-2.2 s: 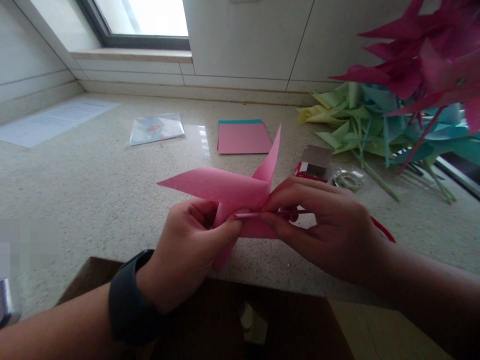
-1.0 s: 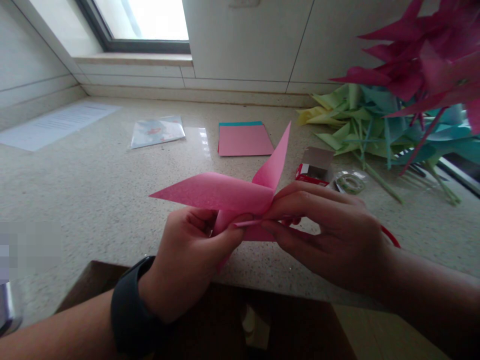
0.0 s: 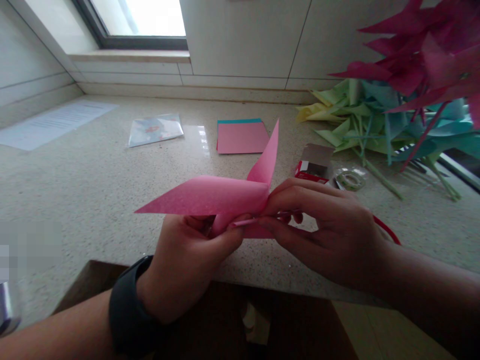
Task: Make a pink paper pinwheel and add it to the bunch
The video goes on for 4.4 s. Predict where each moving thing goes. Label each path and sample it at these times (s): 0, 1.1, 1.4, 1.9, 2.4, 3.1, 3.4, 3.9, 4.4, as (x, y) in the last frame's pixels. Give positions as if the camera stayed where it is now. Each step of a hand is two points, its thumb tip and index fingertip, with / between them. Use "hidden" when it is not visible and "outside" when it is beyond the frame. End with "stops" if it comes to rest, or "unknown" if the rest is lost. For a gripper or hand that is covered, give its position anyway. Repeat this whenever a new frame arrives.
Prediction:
left hand: (246, 224)/(243, 219) (258, 228)/(254, 212) (252, 222)/(247, 218) (249, 207)/(250, 198) (249, 203)/(248, 204) (248, 206)/(252, 219) (255, 215)/(252, 212) (251, 213)/(246, 214) (252, 218)/(240, 231)

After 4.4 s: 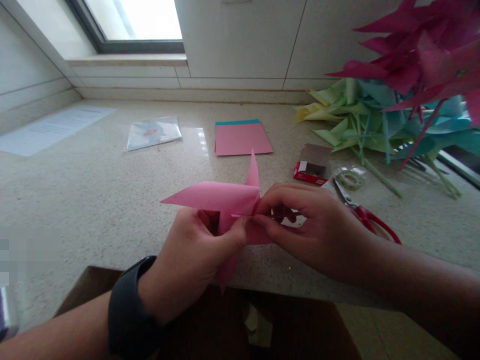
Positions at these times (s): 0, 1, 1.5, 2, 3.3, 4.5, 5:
thin pink paper stick: (251, 216) (251, 217) (250, 217) (248, 216) (249, 215) (264, 215) (257, 218)
left hand: (250, 220)/(239, 234) (251, 223)/(228, 242) (251, 222)/(231, 239) (250, 223)/(237, 237) (251, 220)/(236, 235) (250, 200)/(249, 198) (244, 201)/(247, 201)

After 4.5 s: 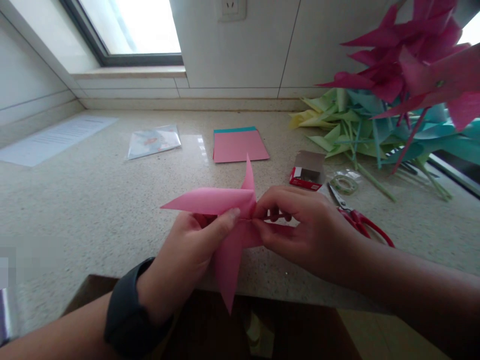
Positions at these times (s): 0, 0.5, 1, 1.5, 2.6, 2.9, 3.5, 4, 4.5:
pink paper pinwheel head: (240, 214) (239, 217) (240, 214) (240, 212) (240, 212) (240, 213) (237, 210) (230, 210) (227, 206)
thin pink paper stick: (259, 221) (253, 225) (256, 228) (256, 225) (267, 233) (264, 229) (367, 156) (295, 203) (282, 170)
left hand: (245, 208)/(245, 205) (240, 208)/(243, 208) (253, 215)/(257, 212) (246, 210)/(248, 208) (242, 211)/(243, 206) (242, 208)/(243, 205) (239, 209)/(238, 214) (234, 204)/(231, 208) (230, 201)/(230, 197)
right hand: (258, 224)/(257, 225) (255, 228)/(259, 233) (256, 231)/(258, 234) (257, 228)/(257, 232) (262, 234)/(259, 237) (261, 230)/(257, 237) (370, 119)/(377, 115) (301, 156)/(299, 158) (317, 169)/(321, 177)

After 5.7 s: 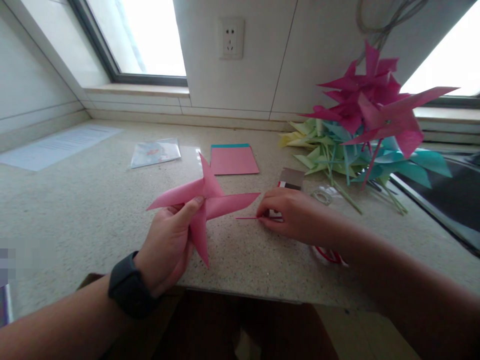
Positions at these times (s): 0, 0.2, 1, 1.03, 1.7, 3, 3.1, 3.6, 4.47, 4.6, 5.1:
pink paper pinwheel head: (204, 202) (205, 202) (224, 214) (224, 214) stops
thin pink paper stick: (266, 218) (267, 219) (246, 222) (246, 222) (246, 225) stops
left hand: (211, 196)/(208, 196) (209, 196)/(209, 198) (231, 216)/(229, 218) (230, 217)/(229, 218) (233, 223)/(233, 217) (232, 223)/(230, 214) (233, 224)/(230, 215) (230, 226)/(228, 214) (237, 231)/(232, 217) (237, 230)/(231, 220) (237, 225)/(233, 216)
right hand: (262, 218)/(261, 222) (270, 221)/(267, 225) (247, 225)/(244, 225) (247, 225)/(244, 225) (246, 227)/(242, 227) (249, 226)/(246, 229) (249, 226)/(246, 229) (248, 226)/(246, 227) stops

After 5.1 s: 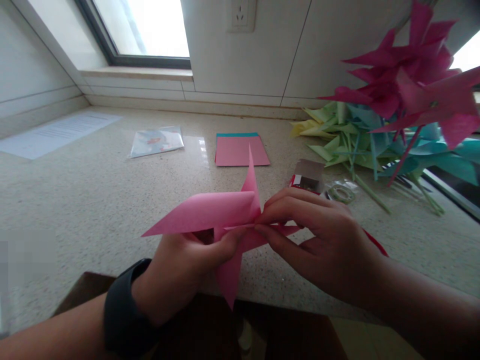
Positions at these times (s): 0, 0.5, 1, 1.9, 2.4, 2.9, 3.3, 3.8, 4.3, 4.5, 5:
pink paper pinwheel head: (235, 217) (234, 215) (236, 216) (239, 215) (253, 211) (265, 201) (271, 198) (308, 155) (310, 152) (314, 148) (313, 147)
thin pink paper stick: (257, 226) (255, 222) (255, 223) (294, 181) (311, 229) (320, 234) (327, 237) (327, 237) (296, 222) (310, 214) (385, 269)
left hand: (251, 227)/(245, 215) (246, 225)/(231, 229) (248, 224)/(238, 225) (241, 214)/(238, 204) (252, 216)/(253, 208) (269, 208)/(266, 200) (280, 204)/(273, 193) (257, 212)/(260, 189) (241, 202)/(243, 204) (243, 200)/(244, 201) (257, 198)/(254, 210)
right hand: (260, 229)/(261, 230) (259, 228)/(257, 229) (258, 229)/(257, 227) (286, 169)/(292, 165) (281, 206)/(258, 202) (269, 205)/(258, 202) (275, 201)/(264, 199) (311, 158)/(303, 161) (311, 155)/(304, 157) (317, 151)/(309, 153) (318, 151)/(313, 154)

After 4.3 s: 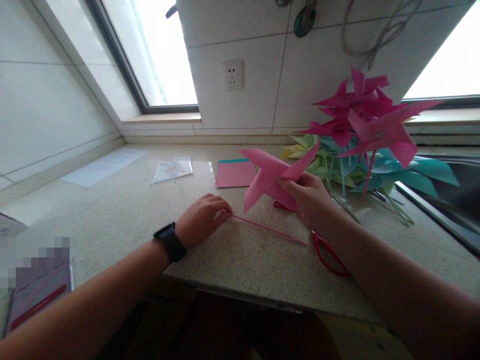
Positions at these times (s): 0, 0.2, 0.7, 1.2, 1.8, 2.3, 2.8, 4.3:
pink paper pinwheel head: (276, 177) (278, 174) (277, 173) (277, 174) (268, 182) (266, 185) (260, 195) (267, 207)
thin pink paper stick: (265, 228) (269, 220) (295, 248) (294, 261) (248, 263) (226, 254) (249, 217) (253, 219)
left hand: (231, 215)/(233, 217) (230, 213)/(232, 214) (235, 210)/(235, 220) (237, 211)/(236, 222) (227, 187)/(233, 195) (243, 211)/(242, 218) (249, 223)/(253, 222) (236, 224)/(250, 212)
right hand: (275, 180)/(274, 180) (278, 177)/(277, 178) (279, 177)/(279, 178) (279, 179)/(279, 180) (271, 188)/(271, 190) (268, 191)/(268, 193) (258, 202)/(263, 204) (261, 219)/(259, 216)

